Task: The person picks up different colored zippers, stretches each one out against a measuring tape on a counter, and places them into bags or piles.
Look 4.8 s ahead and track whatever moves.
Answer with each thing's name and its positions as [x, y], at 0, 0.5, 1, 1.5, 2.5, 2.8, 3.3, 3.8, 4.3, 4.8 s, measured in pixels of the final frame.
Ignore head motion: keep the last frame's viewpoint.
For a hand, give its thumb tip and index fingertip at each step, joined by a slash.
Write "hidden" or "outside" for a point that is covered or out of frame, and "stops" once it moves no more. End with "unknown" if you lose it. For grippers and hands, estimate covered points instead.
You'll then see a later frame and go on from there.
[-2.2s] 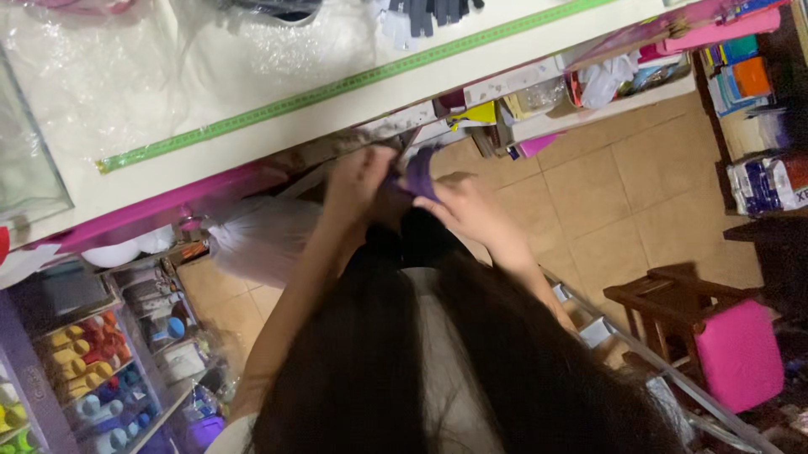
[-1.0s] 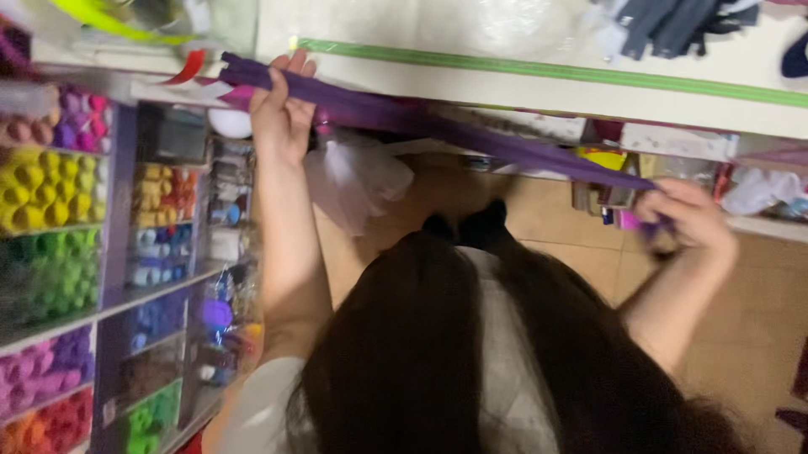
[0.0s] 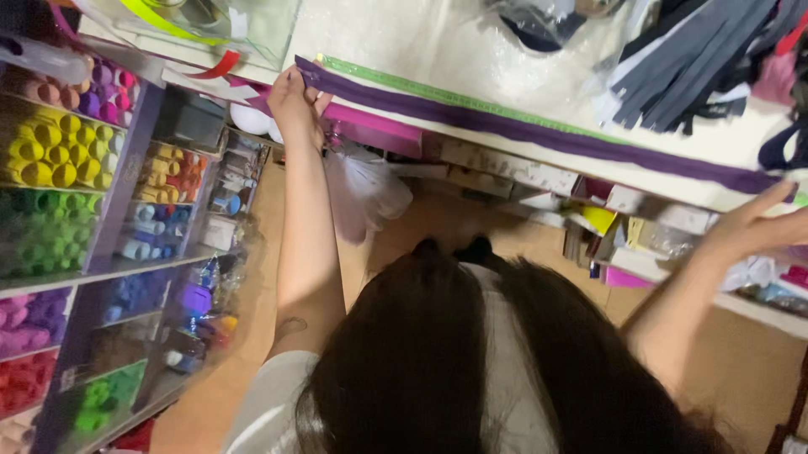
purple zipper: [543, 136] [552, 151] [559, 156] [553, 154] [553, 148] [537, 128] [515, 140] [518, 148] [513, 149] [524, 147]
left hand: [296, 71]/[307, 64] [314, 87]/[322, 73] [317, 93]/[325, 78] [315, 81]/[319, 72] [327, 82]/[331, 79] [292, 81]/[296, 80] [285, 76]/[284, 74] [312, 85]/[286, 79] [622, 178]/[621, 159] [627, 162]/[628, 157]
right hand: [785, 161]/outside [355, 81]/[355, 119] [332, 98]/[338, 95] [331, 95]/[338, 100] [356, 96]/[359, 107] [396, 107]/[400, 118] [608, 172]/[604, 173] [626, 170]/[626, 190] [626, 169]/[623, 177] [627, 171]/[635, 159]

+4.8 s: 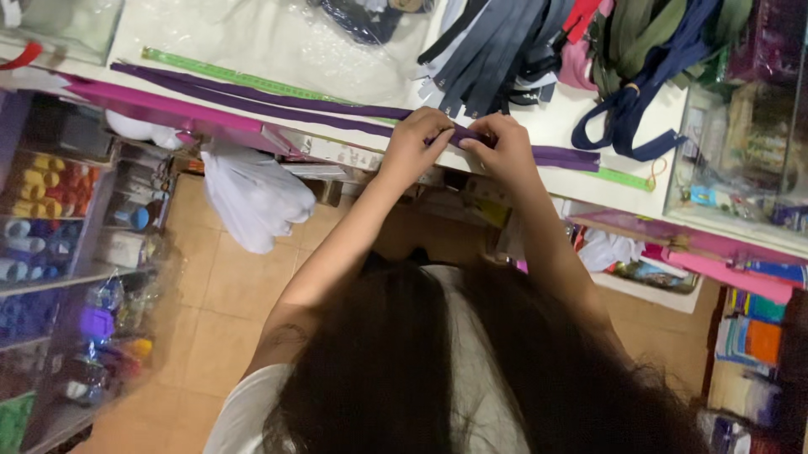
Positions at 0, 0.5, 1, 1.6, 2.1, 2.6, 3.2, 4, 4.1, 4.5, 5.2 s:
purple zipper: [360, 119] [395, 124] [378, 124] [379, 126] [361, 114] [368, 123] [374, 122] [381, 128] [378, 126] [371, 123] [377, 120]
left hand: [453, 130]/[454, 125] [357, 120]/[356, 120] [204, 85]/[203, 88] [131, 68]/[133, 70] [145, 66]/[141, 61] [131, 56]/[133, 56] [155, 61]/[154, 62] [154, 69]/[154, 65] [153, 74]/[154, 69] [150, 62]/[143, 62] [158, 77]/[141, 73]
right hand: [462, 140]/[468, 129] [479, 143]/[492, 139] [497, 144]/[501, 147] [509, 151]/[516, 155] [549, 166]/[553, 158] unknown

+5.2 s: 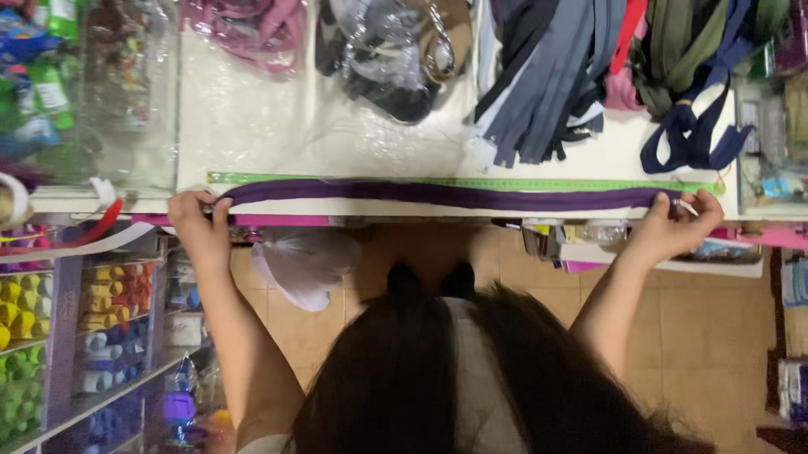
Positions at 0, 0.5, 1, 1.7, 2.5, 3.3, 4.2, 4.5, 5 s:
purple zipper: [442, 195] [425, 205] [439, 243] outside outside [330, 363] [285, 243] [263, 210] [234, 74]
clear plastic bag of pink zippers: [246, 44] [246, 44] [246, 44] [246, 44] [246, 44] [246, 44] [246, 44] [264, 25] [222, 23]
left hand: [225, 199]/[211, 201] [226, 216]/[209, 211] [456, 307]/[469, 272] outside outside [342, 345]/[347, 339] [228, 187]/[224, 191] [242, 132]/[250, 138] [158, 141]/[167, 121]
right hand: [660, 200]/[693, 192] [666, 202]/[673, 221] [461, 322]/[465, 315] outside/[534, 452] outside [343, 360]/[342, 350] [279, 240]/[282, 230] [267, 206]/[259, 193] [237, 93]/[231, 67]

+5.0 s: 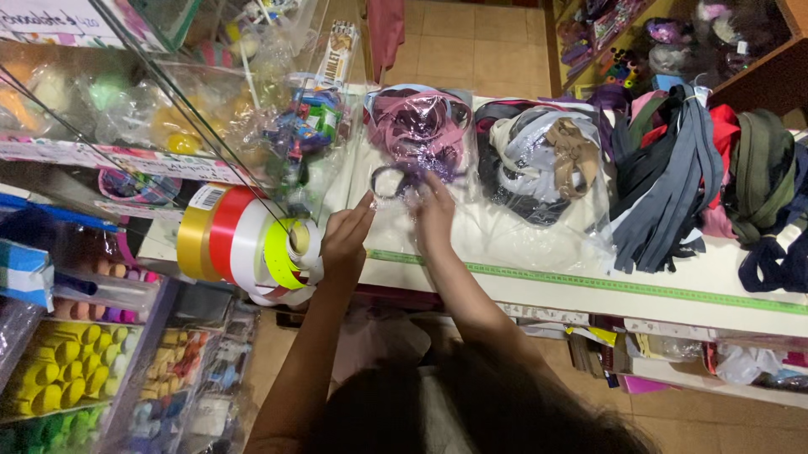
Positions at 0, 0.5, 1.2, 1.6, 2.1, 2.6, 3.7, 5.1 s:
purple zipper: [407, 179] [402, 148] [399, 183] stops
olive green zipper: hidden hidden hidden hidden hidden hidden [780, 246] [748, 326]
clear plastic bag of pink zippers: [417, 145] [412, 142] [410, 161] stops
left hand: [356, 222]/[376, 208] [356, 241]/[371, 222] [400, 302]/[416, 300] [529, 382]/[539, 391] [677, 337]/[695, 346] [733, 277]/[755, 285] [757, 254]/[776, 253] [544, 341]/[535, 330]
right hand: [417, 193]/[413, 174] [402, 154]/[412, 141] [429, 254]/[429, 229] [526, 340]/[518, 329] [752, 328]/[738, 320] outside [748, 286]/[752, 286] outside

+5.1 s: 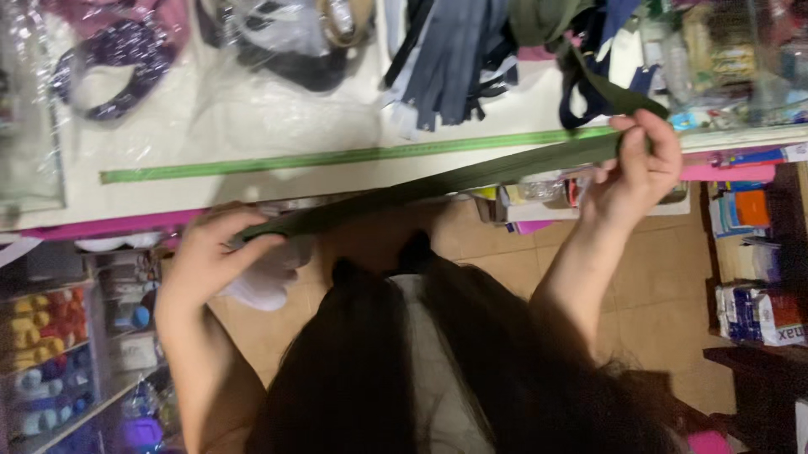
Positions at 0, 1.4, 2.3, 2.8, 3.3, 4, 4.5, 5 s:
olive green zipper: [486, 173] [350, 172] [348, 170] [341, 186] [354, 189] [380, 173] [388, 165] [355, 157]
left hand: [278, 243]/[270, 232] [105, 206]/[84, 204] [121, 196]/[127, 194] [130, 205]/[140, 197] [132, 208]/[145, 201] [161, 207]/[137, 201] [86, 200]/[90, 203] [92, 178]/[89, 183]
right hand: [636, 133]/[640, 122] [600, 143]/[610, 132] [244, 207]/[245, 181] [134, 218]/[153, 209] [145, 220]/[146, 214] [168, 205]/[178, 215] [198, 194]/[209, 199] [375, 156]/[385, 161]

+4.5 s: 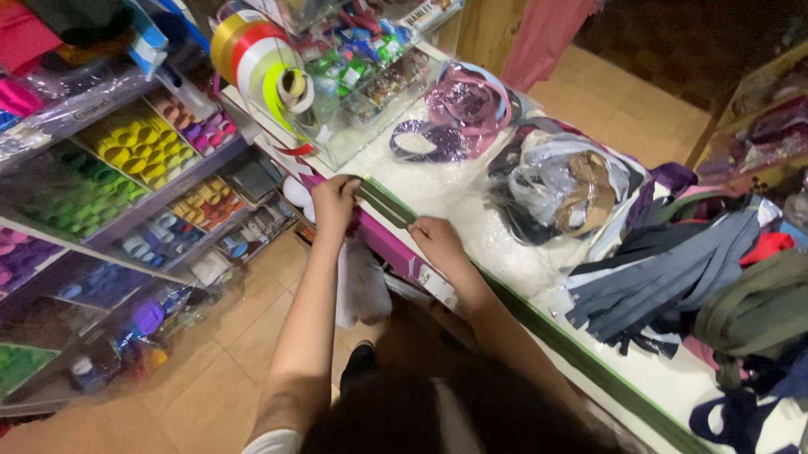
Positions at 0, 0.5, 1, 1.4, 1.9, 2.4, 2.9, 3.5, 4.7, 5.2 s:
olive green zipper: [537, 323] [515, 296] [517, 297] [522, 293] [524, 290] [517, 287] [520, 300] [526, 301] [532, 317] [531, 312]
left hand: [362, 182]/[360, 184] [365, 173]/[361, 173] [369, 172]/[361, 171] [393, 197]/[384, 190] [596, 352]/[603, 342] [584, 322]/[582, 322] [396, 216]/[403, 217] [366, 185]/[367, 187] [357, 190]/[365, 188] unknown
right hand: [413, 229]/[413, 236] [536, 309]/[538, 318] [596, 354]/[593, 363] [597, 346]/[595, 360] [611, 347]/[601, 361] [592, 352]/[595, 352] [598, 356]/[590, 352] [606, 364]/[596, 355] outside outside

